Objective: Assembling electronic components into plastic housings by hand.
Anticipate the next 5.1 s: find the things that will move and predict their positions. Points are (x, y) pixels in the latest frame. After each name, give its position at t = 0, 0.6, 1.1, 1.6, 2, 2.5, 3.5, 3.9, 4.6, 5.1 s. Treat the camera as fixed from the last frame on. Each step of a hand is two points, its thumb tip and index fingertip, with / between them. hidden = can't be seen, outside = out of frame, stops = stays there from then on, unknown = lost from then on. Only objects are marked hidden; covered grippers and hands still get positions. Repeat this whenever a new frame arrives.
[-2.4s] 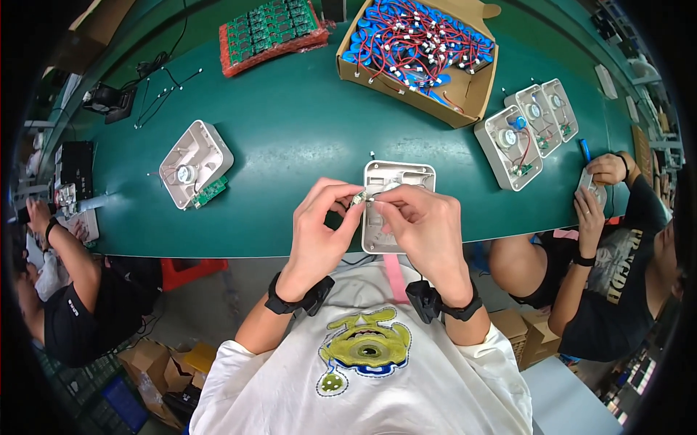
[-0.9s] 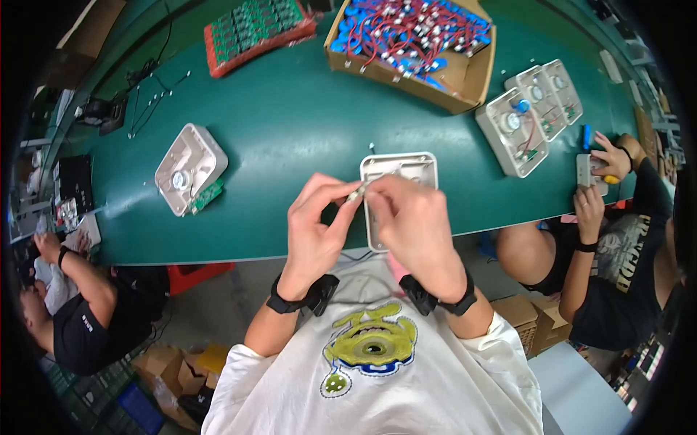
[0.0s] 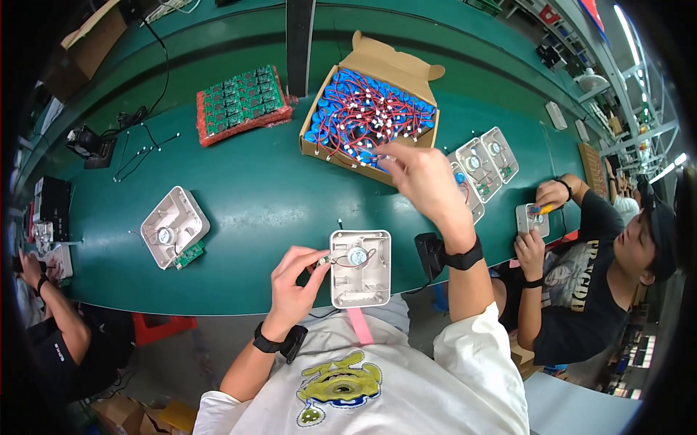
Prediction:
small green circuit board: (323, 262) (323, 262) (322, 261) (323, 259) (324, 258) (324, 257) (328, 267) (329, 266) (357, 291) (349, 291)
blue battery with red wires: hidden (418, 166) (402, 244) (378, 246) (371, 245) (359, 249) (361, 241) stops
right hand: (387, 158)/(386, 152) (433, 157)/(431, 152) (426, 218)/(419, 209) (395, 223)/(390, 218) (393, 222)/(388, 217) (375, 247)/(373, 242) (342, 266)/(345, 263) (346, 265)/(350, 259) (351, 306)/(368, 286) (348, 304)/(363, 287)

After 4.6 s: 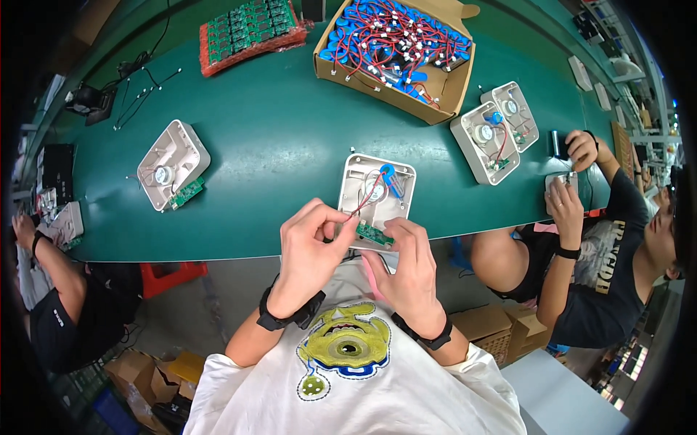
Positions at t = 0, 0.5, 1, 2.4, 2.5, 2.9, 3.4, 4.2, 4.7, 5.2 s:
white plastic housing with speaker: (376, 202) (368, 200) (412, 174) (474, 149) stops
small green circuit board: (374, 234) (364, 234) (422, 204) (487, 172) stops
blue battery with red wires: (387, 171) (387, 171) (424, 155) (485, 126) stops
white plastic housing with speaker: (173, 164) (173, 164) (173, 164) (373, 212) (370, 213) (386, 212) stops
small green circuit board: (187, 192) (187, 192) (187, 192) (187, 192) (187, 192) (330, 214) (336, 203) (337, 203) (342, 201) (344, 202)
left hand: (351, 220)/(345, 220) (347, 229)/(343, 220) (387, 247)/(397, 209) (323, 170)/(332, 142) (298, 201)/(296, 174) (335, 224)/(329, 207) (337, 210)/(334, 197) (343, 209)/(341, 193) (344, 208)/(344, 193) (348, 210)/(347, 194)
right hand: (366, 252)/(387, 229) (362, 250)/(381, 230) (395, 225)/(416, 205) (378, 191)/(391, 180) (380, 191)/(390, 182) (416, 187)/(399, 179) (434, 187)/(405, 171) (414, 201)/(394, 188) (406, 209)/(399, 205) (379, 221)/(376, 216)

